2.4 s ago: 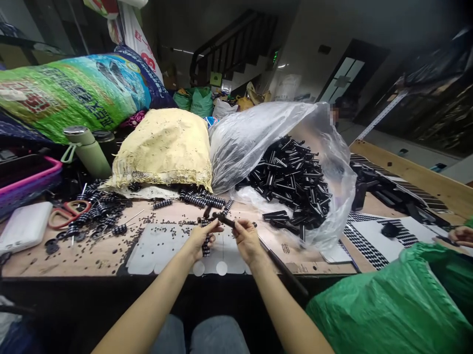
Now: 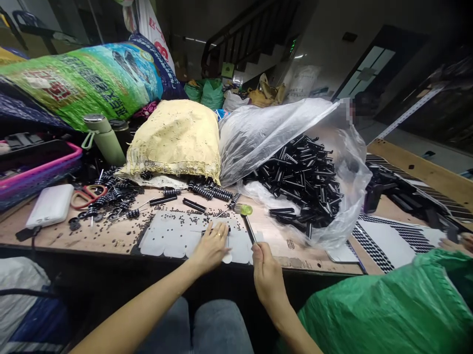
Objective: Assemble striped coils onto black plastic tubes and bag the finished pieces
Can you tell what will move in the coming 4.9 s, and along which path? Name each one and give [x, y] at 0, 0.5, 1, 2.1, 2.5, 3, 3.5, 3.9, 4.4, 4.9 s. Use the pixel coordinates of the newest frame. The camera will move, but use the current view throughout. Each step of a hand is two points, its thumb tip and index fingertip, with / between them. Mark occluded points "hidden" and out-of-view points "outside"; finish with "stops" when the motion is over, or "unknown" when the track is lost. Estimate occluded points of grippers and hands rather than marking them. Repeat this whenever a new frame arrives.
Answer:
small hammer with yellow-green head: [256, 252] [248, 251] [277, 252] [282, 252] stops
striped black coil: [220, 231] [212, 226] [96, 197] hidden hidden hidden hidden hidden hidden hidden
black plastic tube: [224, 231] [214, 226] [99, 197] hidden hidden hidden hidden hidden hidden hidden
striped black coil: hidden hidden hidden [208, 213] [217, 224] [212, 236] [204, 240] [209, 222] [210, 244] [211, 244]
black plastic tube: hidden hidden hidden [274, 187] [231, 218] [228, 240] [241, 241] [238, 245] [216, 245] [215, 244]
left hand: [226, 245]/[229, 228] [206, 229]/[216, 219] [114, 201]/[110, 189] [218, 209]/[214, 214] [230, 219]/[225, 219] [217, 217]/[224, 217] [201, 245]/[204, 234] [215, 221]/[216, 212] [216, 221]/[220, 222] [219, 223]/[223, 229]
right hand: [253, 250]/[248, 256] [249, 246]/[247, 253] [275, 244]/[280, 249] [271, 187]/[275, 187] [234, 231]/[239, 226] [219, 268]/[233, 216] [231, 261]/[247, 223] [228, 269]/[245, 226] [208, 276]/[223, 220] [208, 264]/[222, 221]

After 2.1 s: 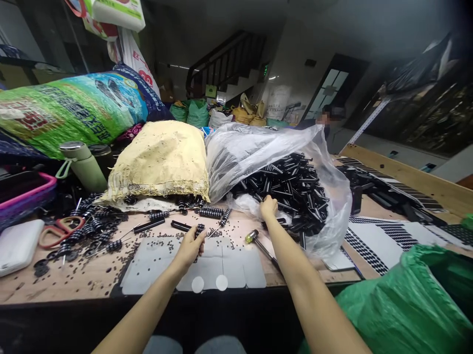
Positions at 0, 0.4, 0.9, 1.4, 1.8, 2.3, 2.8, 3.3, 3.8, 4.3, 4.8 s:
small hammer with yellow-green head: [275, 264] [275, 264] [275, 264] [275, 264] [275, 264] [275, 264] [275, 264] [275, 264] [250, 287] [228, 285] [271, 267]
striped black coil: [198, 236] [207, 248] [203, 263] [195, 268] [199, 247] [201, 272] [203, 272] [214, 259] [211, 263] [203, 257] [22, 254]
black plastic tube: [264, 200] [223, 238] [220, 265] [235, 264] [232, 269] [208, 273] [207, 271] [218, 256] [216, 262] [206, 255] [27, 252]
left hand: [208, 231]/[205, 236] [221, 240]/[217, 241] [207, 241]/[215, 239] [192, 274]/[195, 261] [206, 245]/[207, 234] [206, 245]/[211, 245] [210, 246]/[215, 252] [208, 264]/[220, 253] [212, 270]/[220, 255] [201, 258]/[213, 249] [56, 252]/[42, 237]
right hand: [260, 199]/[264, 199] [226, 253]/[232, 246] [212, 301]/[224, 237] [227, 288]/[240, 242] [224, 299]/[237, 246] [200, 313]/[213, 243] [201, 297]/[212, 244] [239, 265]/[246, 247] [247, 279]/[249, 294] [232, 272]/[234, 287] [269, 259]/[277, 267]

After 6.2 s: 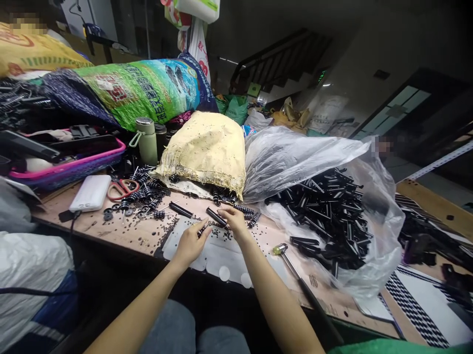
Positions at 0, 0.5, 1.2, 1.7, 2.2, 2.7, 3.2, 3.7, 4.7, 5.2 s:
striped black coil: [202, 230] [205, 230] [196, 231] [203, 232] [186, 232] [194, 229] [228, 243] [230, 247] [236, 261] [237, 263]
black plastic tube: hidden hidden hidden hidden hidden hidden hidden [293, 226] [243, 261] [244, 264]
left hand: [212, 228]/[211, 219] [211, 230]/[212, 221] [204, 228]/[206, 223] [210, 230]/[211, 220] [186, 222]/[189, 218] [200, 228]/[201, 220] [233, 242]/[234, 230] [247, 240]/[243, 245] [246, 239]/[248, 243] [250, 241]/[251, 245]
right hand: [219, 211]/[218, 213] [214, 220]/[212, 224] [217, 210]/[216, 204] [214, 230]/[207, 225] [195, 197]/[192, 198] [203, 223]/[200, 218] [243, 248]/[237, 230] [307, 227]/[300, 222] [235, 282]/[250, 237] [236, 287]/[251, 240]

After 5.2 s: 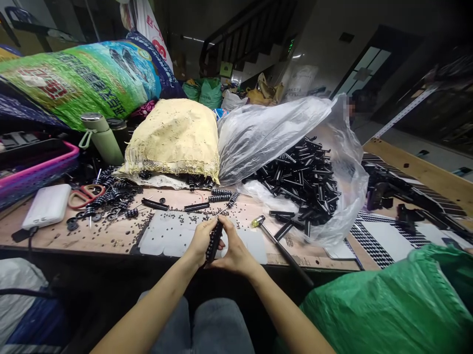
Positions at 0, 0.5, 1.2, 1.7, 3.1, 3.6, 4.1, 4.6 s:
small hammer with yellow-green head: [281, 250] [281, 250] [248, 257] [243, 257] [258, 246] [262, 247] stops
striped black coil: [211, 242] [221, 234] [210, 232] [205, 233] hidden hidden hidden hidden
black plastic tube: [216, 241] [223, 232] [216, 232] [209, 232] hidden hidden hidden hidden
striped black coil: [219, 199] [219, 199] [219, 199] [219, 199] [219, 199] [216, 193] [208, 220] [206, 237]
black plastic tube: hidden hidden [255, 213] [255, 213] [255, 213] [253, 206] [218, 231] [220, 241]
left hand: [219, 219]/[223, 223] [219, 238]/[224, 226] [204, 235]/[217, 229] [227, 258]/[217, 228] [156, 199]/[159, 191] [219, 196]/[217, 192] [223, 221]/[214, 223] [212, 217]/[217, 215]
right hand: [211, 263]/[220, 217] [221, 248]/[229, 221] [253, 244]/[252, 252] [244, 255]/[244, 267] [256, 241]/[261, 246] [250, 216]/[249, 217] [212, 254]/[220, 213] [209, 269]/[226, 215]

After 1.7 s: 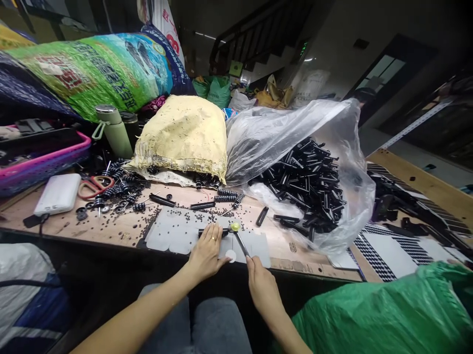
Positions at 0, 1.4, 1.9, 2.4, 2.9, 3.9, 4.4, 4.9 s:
small hammer with yellow-green head: [250, 261] [265, 251] [272, 252] [272, 252] [272, 252] [272, 252] [266, 251] [235, 263]
striped black coil: [225, 199] [225, 199] [225, 194] [217, 221] [213, 237] [222, 237] [217, 235] [211, 237]
black plastic tube: [262, 216] [262, 216] [260, 210] [227, 232] [230, 243] [225, 236] [223, 234] [213, 236]
left hand: [232, 260]/[224, 229] [168, 197]/[171, 188] [228, 197]/[226, 194] [233, 223]/[223, 225] [223, 218]/[226, 217] [218, 242]/[225, 228] [211, 236]/[221, 232] [230, 261]/[227, 235]
right hand: [251, 259]/[250, 271] [262, 246]/[266, 251] [257, 220]/[256, 221] [220, 255]/[230, 215] [218, 271]/[236, 218] [221, 250]/[230, 225] [263, 251]/[257, 258] [234, 260]/[231, 267]

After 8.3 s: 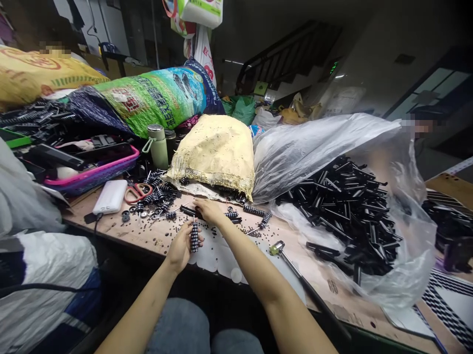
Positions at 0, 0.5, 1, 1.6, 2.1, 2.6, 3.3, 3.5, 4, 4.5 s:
striped black coil: [194, 237] [188, 227] [191, 230] [208, 233] [239, 246] [216, 237] [236, 260] [242, 262] [251, 256] [244, 255]
black plastic tube: [230, 223] [230, 223] [230, 223] [230, 223] [230, 223] [231, 227] [245, 261] [246, 262] [254, 255] [251, 256]
left hand: [193, 225]/[197, 219] [195, 224]/[195, 217] [198, 227]/[198, 218] [216, 231]/[217, 222] [246, 247]/[249, 236] [229, 237]/[219, 226] [244, 239]/[245, 232] [251, 243]/[249, 233] [247, 264]/[254, 249] [236, 256]/[249, 251]
right hand: [199, 207]/[193, 204] [196, 216]/[196, 214] [202, 228]/[199, 222] [216, 224]/[218, 222] [251, 243]/[247, 238] [240, 231]/[234, 230] [238, 292]/[251, 235] [238, 287]/[254, 235] [248, 275]/[259, 246] [298, 287]/[289, 289]

